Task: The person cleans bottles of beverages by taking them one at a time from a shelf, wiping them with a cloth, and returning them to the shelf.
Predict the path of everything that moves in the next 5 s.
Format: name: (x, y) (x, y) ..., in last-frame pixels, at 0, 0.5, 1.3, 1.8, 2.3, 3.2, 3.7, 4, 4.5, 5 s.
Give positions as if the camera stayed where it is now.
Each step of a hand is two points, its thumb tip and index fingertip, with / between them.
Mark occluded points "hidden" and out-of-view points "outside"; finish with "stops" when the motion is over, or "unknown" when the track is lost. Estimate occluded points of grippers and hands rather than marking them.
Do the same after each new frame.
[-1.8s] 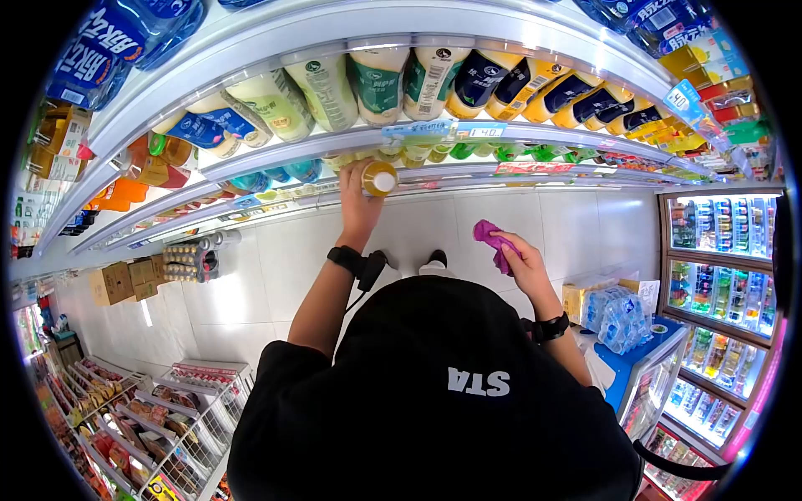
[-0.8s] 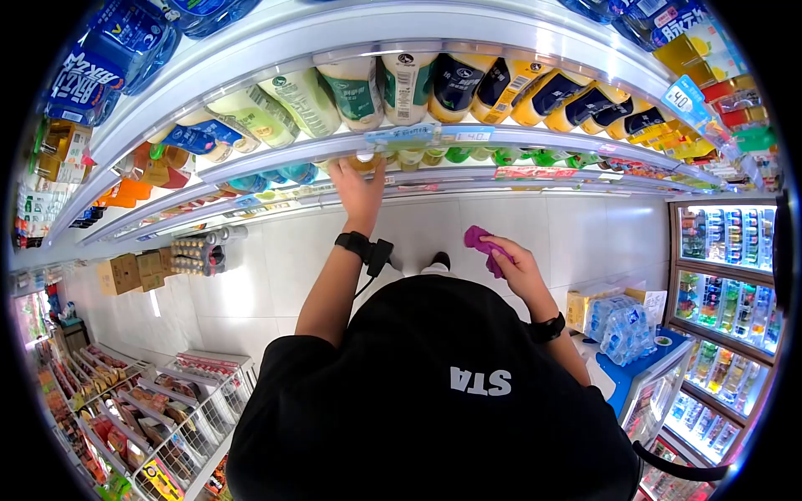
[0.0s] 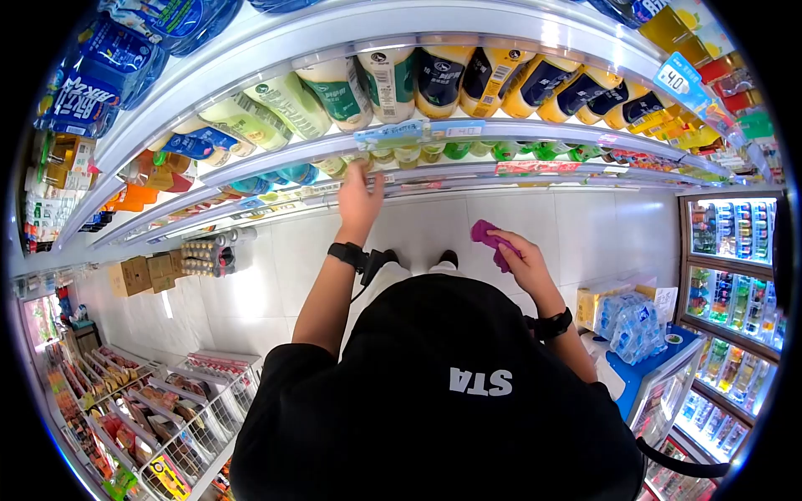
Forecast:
purple cloth: (493, 242) (504, 248) (478, 205) (466, 209) (435, 218) (397, 173) (405, 246) (420, 256) (346, 224) (404, 267)
yellow tea bottle with yellow cap: (407, 155) (401, 153) (435, 208) (397, 183) (408, 204) (387, 216) (314, 200) (343, 197) (352, 191) (314, 202)
left hand: (375, 164)/(355, 159) (419, 145)/(401, 156) (426, 189)/(409, 167) (438, 217)/(396, 140) (447, 231)/(384, 157) (366, 208)/(362, 152) (239, 212)/(304, 163) (304, 208)/(300, 159) (301, 192)/(342, 157) (250, 211)/(316, 174)
right hand: (500, 243)/(489, 229) (511, 251)/(502, 238) (502, 200)/(486, 188) (450, 189)/(422, 190) (452, 239)/(434, 220) (399, 213)/(369, 186) (428, 274)/(416, 280) (407, 215)/(380, 213) (378, 256)/(332, 244) (437, 284)/(404, 284)

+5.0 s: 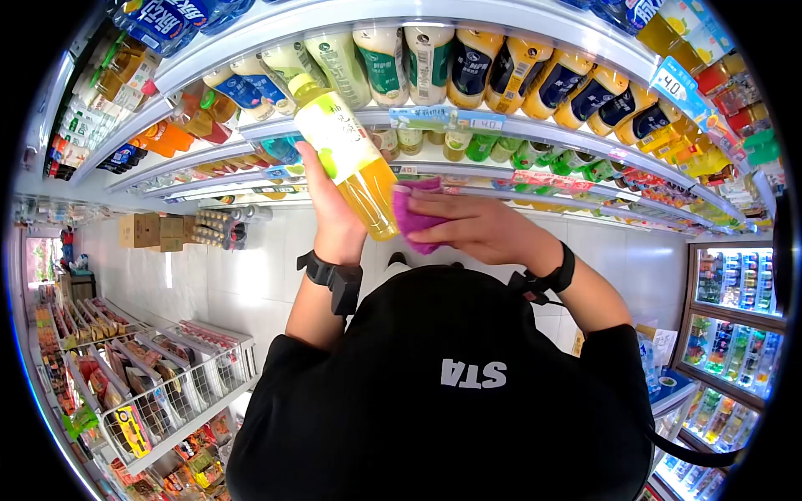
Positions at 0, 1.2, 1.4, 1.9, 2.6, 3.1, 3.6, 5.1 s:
purple cloth: (417, 213) (537, 255) (537, 254) (536, 255) (540, 257) (539, 257) (542, 238) (466, 246)
yellow tea bottle with yellow cap: (345, 155) (432, 145) (433, 141) (434, 140) hidden hidden (435, 139) (435, 139)
yellow tea bottle with yellow cap: (456, 144) (456, 144) (456, 144) (456, 144) (458, 146) (464, 149) (471, 158) (442, 194)
left hand: (290, 143)/(354, 125) (446, 157)/(426, 132) (446, 151)/(426, 126) (449, 146)/(423, 126) (474, 131)/(462, 126) (480, 152)/(463, 147) (483, 154)/(472, 136) (467, 225)/(459, 172)
right hand: (446, 236)/(416, 227) (545, 257)/(539, 243) (545, 257)/(538, 241) (544, 260)/(537, 244) (546, 262)/(540, 247) (546, 261)/(540, 246) (548, 241)/(542, 226) (484, 199)/(460, 203)

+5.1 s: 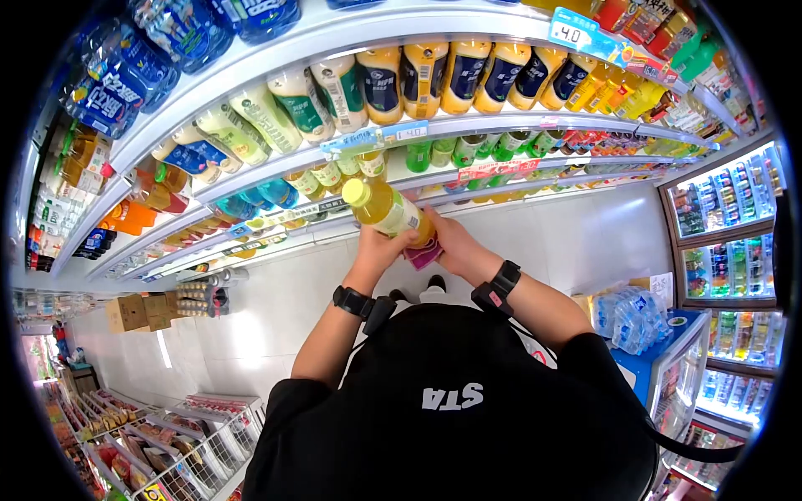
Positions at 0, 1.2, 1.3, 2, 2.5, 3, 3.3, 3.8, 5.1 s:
purple cloth: (424, 252) (448, 145) (438, 218) (364, 229) (344, 172) (505, 213) (533, 223) (532, 213) (531, 212)
yellow tea bottle with yellow cap: (388, 210) (427, 191) (404, 192) (342, 214) (347, 229) (387, 198) (417, 175) (400, 160) hidden
left hand: (416, 231)/(396, 184) (393, 180)/(434, 164) (356, 187)/(402, 162) (295, 207)/(339, 179) (305, 211)/(354, 186) (407, 206)/(377, 177) (427, 183)/(409, 158) (417, 166)/(388, 151) (430, 139)/(419, 147)
right hand: (428, 204)/(407, 213) (464, 172)/(434, 154) (465, 227)/(440, 219) (398, 247)/(366, 241) (362, 194)/(337, 175) (515, 210)/(502, 198) (542, 220)/(530, 211) (541, 212)/(529, 202) (541, 211)/(529, 201)

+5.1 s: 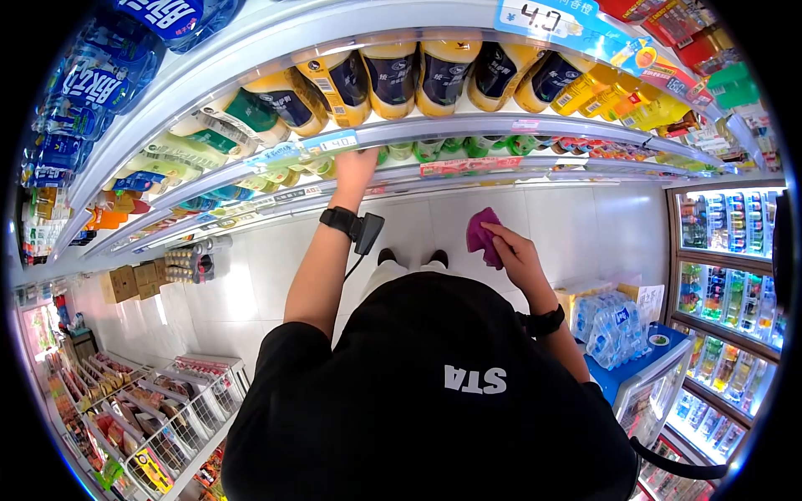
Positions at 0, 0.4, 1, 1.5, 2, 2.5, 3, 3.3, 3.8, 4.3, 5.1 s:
purple cloth: (484, 235) (485, 238) (453, 232) (423, 238) (424, 236) (406, 133) (388, 168) (410, 184) (382, 272) (386, 294) (457, 260)
bright green bottle: (375, 154) (388, 166) (384, 194) (369, 201) (357, 207) (366, 189) (378, 207) (370, 202) (377, 217) (343, 204) (374, 212)
left hand: (378, 138)/(367, 145) (399, 169)/(381, 161) (330, 172)/(318, 177) (337, 204)/(304, 189) (404, 248)/(344, 158) (297, 191)/(377, 172) (305, 214)/(387, 177) (334, 210)/(372, 167) (311, 213)/(386, 185) (298, 208)/(347, 172) (336, 218)/(360, 175)
right hand: (496, 236)/(484, 222) (496, 239)/(486, 225) (462, 189)/(437, 186) (438, 180)/(412, 181) (431, 174)/(401, 174) (425, 199)/(395, 159) (415, 247)/(390, 249) (425, 211)/(398, 176) (418, 285)/(386, 292) (421, 280)/(391, 287) (453, 243)/(427, 228)

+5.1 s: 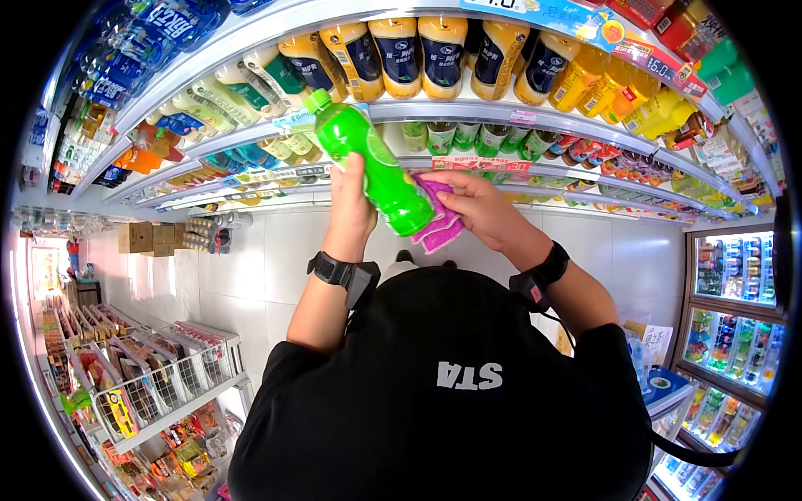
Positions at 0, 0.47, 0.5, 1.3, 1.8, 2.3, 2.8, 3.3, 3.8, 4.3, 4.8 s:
purple cloth: (437, 215) (500, 238) (501, 240) (519, 235) (539, 232) (536, 231) (536, 235) (532, 236) (531, 237) (532, 237) (496, 136)
bright green bottle: (370, 164) (381, 169) (382, 165) (386, 138) (389, 138) hidden hidden hidden hidden hidden hidden
green plum tea bottle with pale label: (415, 137) (415, 137) (415, 137) (415, 137) (415, 137) (420, 131) (420, 130) (416, 134) (414, 136) (419, 140) (481, 141)
left hand: (331, 149)/(362, 128) (395, 184)/(381, 148) (396, 180)/(381, 147) (403, 142)/(374, 125) (399, 128)/(374, 128) (422, 125)/(412, 129) (426, 120)/(419, 120) (427, 138)/(409, 129) (419, 139)/(408, 135) (420, 141)/(410, 135) (433, 128)/(426, 116)
right hand: (434, 197)/(414, 182) (509, 229)/(504, 211) (510, 232)/(505, 215) (531, 229)/(526, 212) (548, 227)/(543, 210) (548, 227)/(543, 210) (546, 230)/(541, 213) (542, 231)/(537, 214) (542, 233)/(536, 217) (541, 230)/(536, 213) (505, 169)/(491, 150)

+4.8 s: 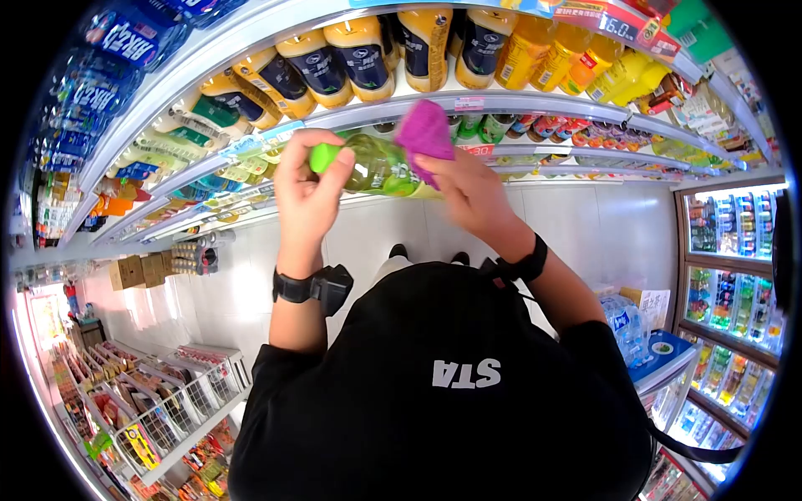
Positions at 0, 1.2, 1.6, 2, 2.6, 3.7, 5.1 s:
purple cloth: (426, 138) (441, 104) (384, 208) (373, 172) (381, 245) (425, 189) (495, 218)
green plum tea bottle with pale label: (380, 168) (375, 160) (363, 159) (383, 162) (377, 156) (375, 175) (362, 144)
left hand: (347, 149)/(337, 138) (325, 158)/(385, 134) (310, 150)/(371, 137) (327, 148)/(399, 138) (296, 146)/(357, 114) (387, 187)/(370, 144) (379, 145)/(348, 128)
right hand: (441, 173)/(422, 155) (455, 145)/(431, 115) (422, 228)/(395, 231) (407, 193)/(376, 188) (408, 249)/(387, 247) (452, 203)/(434, 194) (503, 226)/(494, 212)

